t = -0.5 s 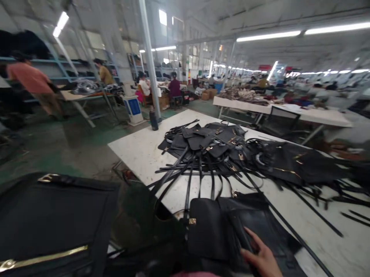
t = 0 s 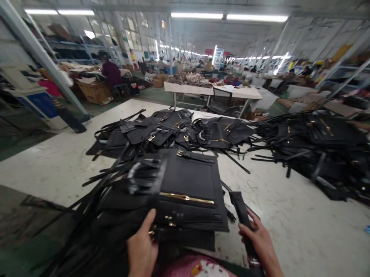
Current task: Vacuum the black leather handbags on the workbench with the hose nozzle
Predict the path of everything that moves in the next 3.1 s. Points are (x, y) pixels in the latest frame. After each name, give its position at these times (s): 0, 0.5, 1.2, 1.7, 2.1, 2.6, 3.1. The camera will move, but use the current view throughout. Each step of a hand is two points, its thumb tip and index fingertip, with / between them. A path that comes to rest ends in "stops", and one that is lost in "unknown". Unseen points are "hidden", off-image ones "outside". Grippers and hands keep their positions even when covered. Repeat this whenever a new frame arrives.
black vacuum hose nozzle: (244, 220) (269, 221) (255, 238) (249, 230) (258, 209) (254, 183) (244, 185)
black leather handbag with gold zipper: (165, 185) (210, 191) (219, 181) stops
stack of black leather handbags: (136, 215) (165, 216) (163, 208) stops
left hand: (148, 221)/(146, 219) (191, 214)/(190, 214) (217, 223)/(227, 208) (216, 225)/(226, 210) (223, 216)/(230, 201) (222, 217)/(231, 202) (228, 237)/(237, 214)
right hand: (240, 222)/(245, 209) (267, 223)/(267, 209) (256, 247)/(249, 225) (251, 242)/(246, 221) (257, 211)/(252, 201) (251, 180)/(248, 177) (243, 185)/(237, 179)

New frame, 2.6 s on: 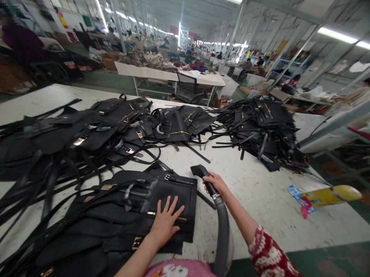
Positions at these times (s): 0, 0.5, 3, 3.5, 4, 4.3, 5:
black vacuum hose nozzle: (206, 180) (194, 188) (209, 238) (216, 242) (218, 245) (219, 247) (230, 240)
black leather handbag with gold zipper: (148, 200) (148, 200) (148, 200) (148, 200) (143, 220) (139, 222) (135, 218)
left hand: (175, 227)/(184, 206) (176, 253)/(189, 220) unknown
right hand: (203, 178)/(202, 174) (191, 189)/(189, 181) (205, 249)/(210, 226) (213, 248)/(219, 229) (213, 252)/(222, 233) (215, 254)/(222, 235) (225, 246)/(233, 227)

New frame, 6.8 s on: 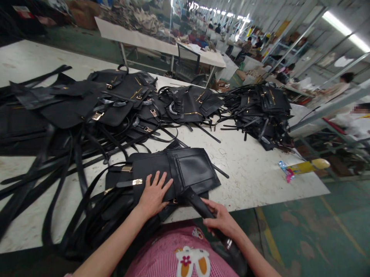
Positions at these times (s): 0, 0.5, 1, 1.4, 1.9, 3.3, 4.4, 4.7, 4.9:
black vacuum hose nozzle: (202, 209) (202, 207) (199, 202) (192, 181) (188, 156) (215, 166) (193, 193) (183, 185) (182, 179)
black leather handbag with gold zipper: (173, 174) (170, 174) (172, 173) (172, 174) (174, 184) (174, 180) (152, 173) (152, 172) (150, 169)
left hand: (170, 203)/(173, 180) (173, 201)/(173, 180) (175, 197)/(179, 186) (176, 195)/(182, 184) (172, 209)/(172, 209) (170, 170)/(172, 163) (140, 155)/(135, 159) (140, 156)/(137, 162) (138, 156)/(136, 159)
right hand: (203, 222)/(198, 199) (202, 222)/(202, 198) (199, 213)/(197, 195) (190, 182)/(187, 173) (184, 159)/(182, 152) (212, 163)/(211, 162) (195, 203)/(187, 187) (183, 191)/(177, 179) (181, 184)/(176, 172)

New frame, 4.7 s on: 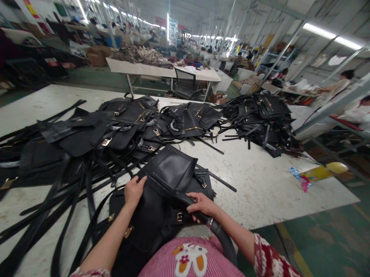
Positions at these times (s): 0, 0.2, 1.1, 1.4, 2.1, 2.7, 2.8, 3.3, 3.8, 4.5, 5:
black vacuum hose nozzle: (188, 204) (187, 198) (203, 205) (189, 214) (189, 161) (200, 194) (199, 202) (210, 191) (207, 175) (205, 174) (227, 192)
black leather handbag with gold zipper: (158, 192) (155, 189) (161, 198) (164, 204) (164, 204) (164, 201) (164, 201) (158, 202) (162, 202) (156, 198) (152, 196)
left hand: (146, 177)/(143, 183) (144, 177)/(142, 180) (148, 187)/(153, 187) (152, 194)/(157, 195) (154, 193)/(159, 194) (155, 187)/(154, 188) (154, 187)/(154, 188) (144, 188)/(145, 184) (150, 189)/(144, 184) (149, 186)/(147, 179) (163, 212)/(171, 206)
right hand: (188, 211)/(182, 198) (186, 204)/(181, 191) (205, 219)/(201, 197) (191, 226)/(183, 207) (185, 157)/(185, 156) (201, 205)/(199, 185) (202, 216)/(198, 195) (210, 201)/(210, 186) (205, 175)/(204, 174) (203, 175)/(203, 166) (224, 196)/(228, 185)

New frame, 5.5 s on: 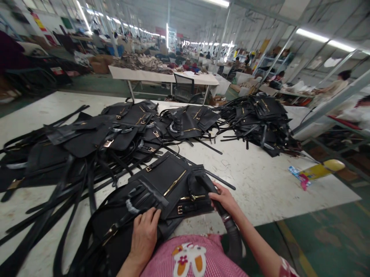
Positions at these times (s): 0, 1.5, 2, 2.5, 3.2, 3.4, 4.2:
black vacuum hose nozzle: (210, 189) (183, 187) (219, 182) (194, 190) (170, 168) (165, 170) (205, 167)
black leather handbag with gold zipper: (152, 195) (157, 205) (99, 87) (109, 131) stops
black leather handbag with gold zipper: (190, 202) (190, 202) (190, 202) (190, 202) (190, 202) (156, 183) (165, 178)
left hand: (152, 222)/(161, 212) (138, 238)/(144, 238) (42, 58)/(43, 55) (156, 195)/(155, 181) (158, 201)/(158, 190) (158, 200)/(159, 190) (160, 202)/(163, 190)
right hand: (210, 195)/(210, 182) (174, 193)/(173, 177) (215, 186)/(219, 175) (193, 195)/(192, 181) (166, 170)/(164, 166) (162, 173)/(161, 165) (203, 167)/(203, 162)

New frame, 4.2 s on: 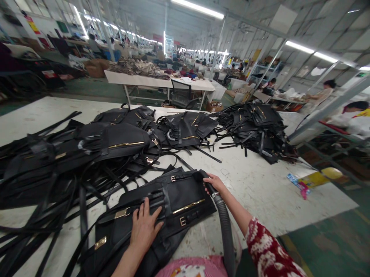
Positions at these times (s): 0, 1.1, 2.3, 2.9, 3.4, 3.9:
black vacuum hose nozzle: (206, 180) (200, 174) (167, 193) (226, 207) (219, 205) (185, 230)
black leather handbag with gold zipper: (165, 205) (168, 210) (156, 212) (163, 212) (164, 219) (158, 220)
left hand: (158, 222)/(161, 208) (159, 213)/(156, 204) (159, 216)/(155, 208) (149, 209)/(148, 204) (148, 211)/(148, 206) (148, 213)/(148, 208)
right hand: (204, 180)/(204, 174) (198, 169)/(198, 169) (163, 193)/(163, 179) (227, 210)/(225, 198) (217, 205)/(217, 195) (191, 241)/(182, 220)

